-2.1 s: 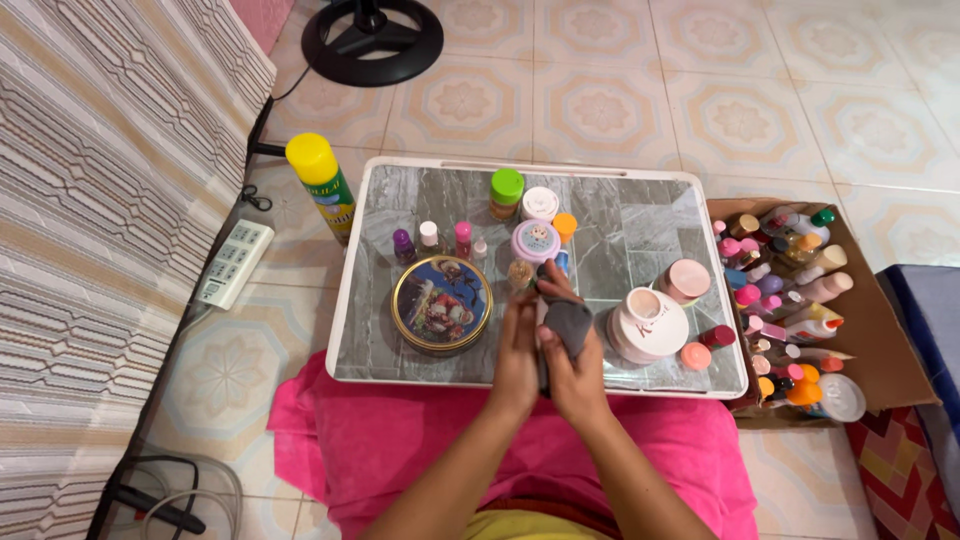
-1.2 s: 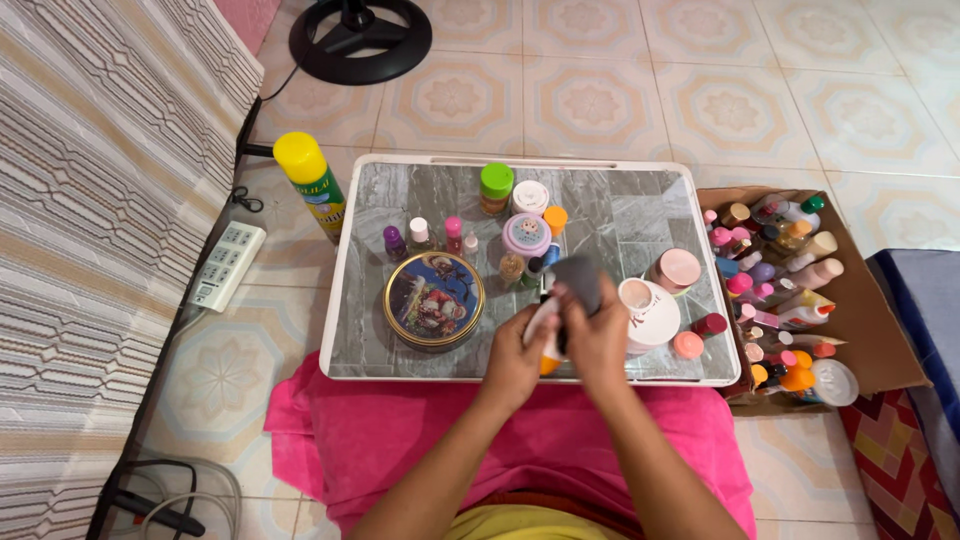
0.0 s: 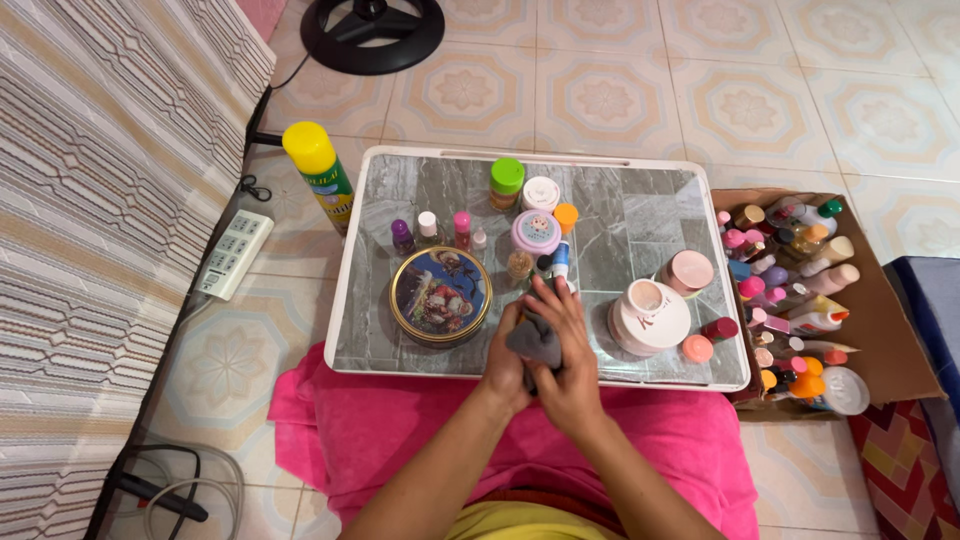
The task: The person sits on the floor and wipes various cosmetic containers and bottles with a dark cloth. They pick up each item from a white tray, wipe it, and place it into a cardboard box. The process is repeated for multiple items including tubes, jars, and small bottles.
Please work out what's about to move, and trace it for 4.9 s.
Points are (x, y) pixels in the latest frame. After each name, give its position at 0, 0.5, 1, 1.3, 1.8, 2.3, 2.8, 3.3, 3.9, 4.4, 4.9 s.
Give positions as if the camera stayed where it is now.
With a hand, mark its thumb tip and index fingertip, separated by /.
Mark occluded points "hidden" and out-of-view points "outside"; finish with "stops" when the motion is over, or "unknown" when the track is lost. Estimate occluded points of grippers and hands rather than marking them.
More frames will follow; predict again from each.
dark gray cloth: (534, 343) (580, 310) (574, 362) (565, 378) (577, 337) (581, 332) (578, 338) (592, 337) (579, 334) (593, 337) (645, 362)
white lotion bottle: hidden (543, 319) (538, 365) (535, 363) (555, 318) (556, 314) (545, 324) (560, 325) (551, 332) (561, 327) (608, 350)
orange bottle cap: (529, 331) (519, 332) (537, 328) (544, 316) (547, 292) (543, 287) (537, 281) (514, 274) (526, 306) (553, 300) (611, 315)
left hand: (520, 299)/(552, 290) (502, 289)/(555, 292) (536, 278)/(527, 312) (572, 318)/(585, 299) (558, 297)/(564, 261) (554, 296)/(559, 264) (539, 275)/(528, 270) (497, 264)/(514, 277) (558, 303)/(562, 290) (552, 302)/(546, 279) (613, 323)/(614, 305)
right hand: (539, 341)/(538, 291) (579, 328)/(575, 274) (534, 364)/(542, 342) (539, 361)/(539, 340) (544, 333)/(560, 322) (547, 331)/(568, 319) (540, 344)/(561, 326) (552, 338)/(569, 324) (542, 347)/(562, 328) (553, 344)/(574, 327) (601, 363)/(610, 337)

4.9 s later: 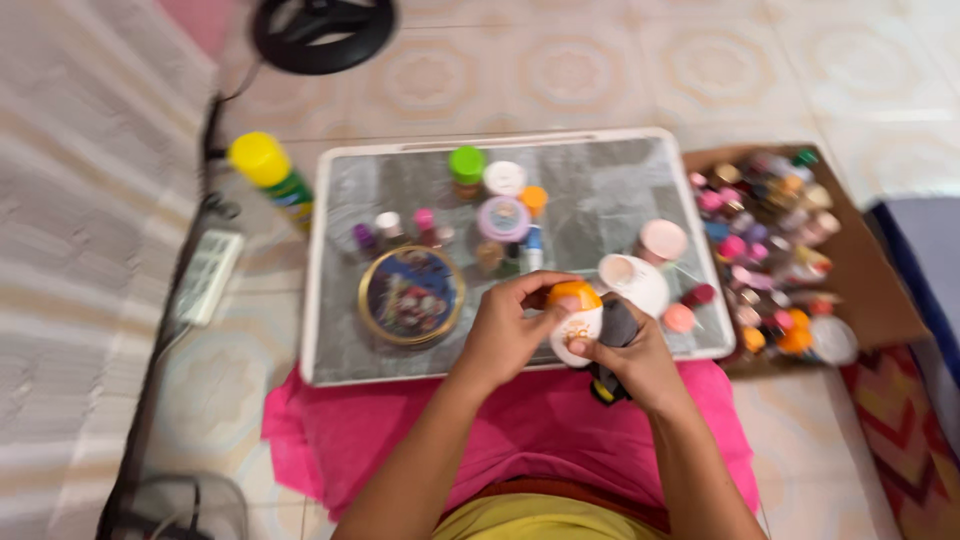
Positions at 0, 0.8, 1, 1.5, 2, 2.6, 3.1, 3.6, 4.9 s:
dark gray cloth: (615, 336) (861, 314) (881, 299) (814, 268) (847, 227) (539, 163) (444, 150) (493, 285) (497, 329)
white lotion bottle: (576, 330) (834, 284) (824, 251) hidden hidden hidden hidden hidden hidden
orange bottle cap: (573, 295) (806, 263) (822, 239) hidden hidden hidden hidden hidden hidden
small clear jar: (468, 183) (468, 183) (468, 183) (468, 183) (468, 183) (468, 183) (443, 173) (487, 286) (492, 307)
green jar lid: (466, 162) (466, 162) (466, 162) (466, 162) (466, 162) (466, 162) (485, 228) (506, 306) (481, 281)
left hand: (575, 303)/(575, 285) (784, 313)/(780, 291) (773, 305)/(767, 294) (753, 282)/(747, 272) (816, 262)/(808, 229) (511, 187)/(507, 169) (426, 197)/(413, 173) (515, 327)/(498, 274) (461, 296)/(480, 280)
right hand: (572, 344)/(579, 316) (848, 313)/(862, 294) (816, 261)/(812, 247) (765, 253)/(758, 245) (823, 222)/(832, 213) (534, 184)/(531, 153) (440, 180)/(445, 141) (488, 270)/(480, 248) (512, 324)/(503, 289)

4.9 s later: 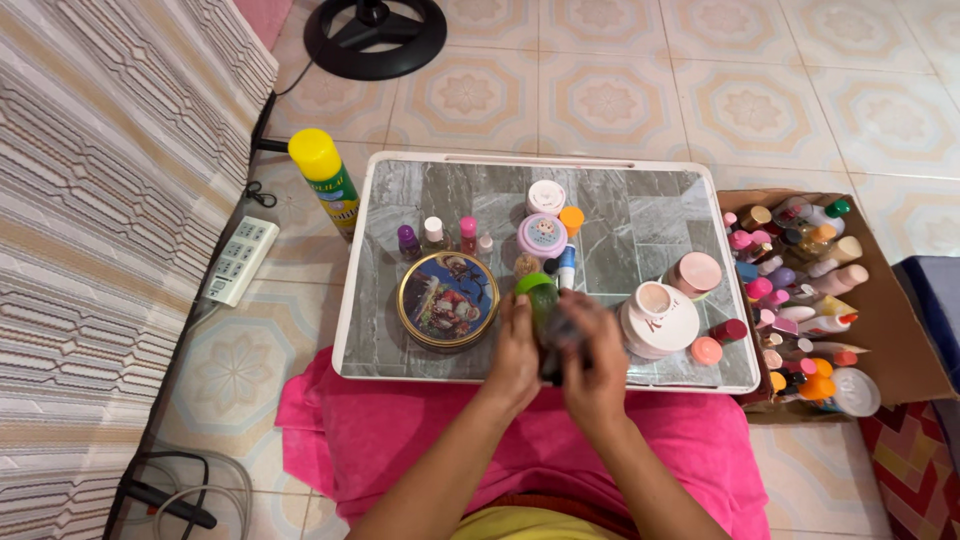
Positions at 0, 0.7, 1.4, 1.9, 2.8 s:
dark gray cloth: (559, 336) (598, 328) (575, 323) (578, 381) (561, 365)
small clear jar: (545, 316) (549, 306) (551, 334) (556, 345) (553, 325)
green jar lid: (535, 289) (522, 279) (545, 305) (560, 323) (474, 285)
left hand: (521, 300)/(539, 288) (518, 298)/(519, 282) (545, 305)/(556, 287) (574, 344)/(568, 301) (443, 286)/(495, 266)
right hand: (573, 333)/(572, 297) (607, 338)/(609, 297) (588, 304)/(589, 264) (545, 372)/(548, 339) (532, 341)/(559, 301)

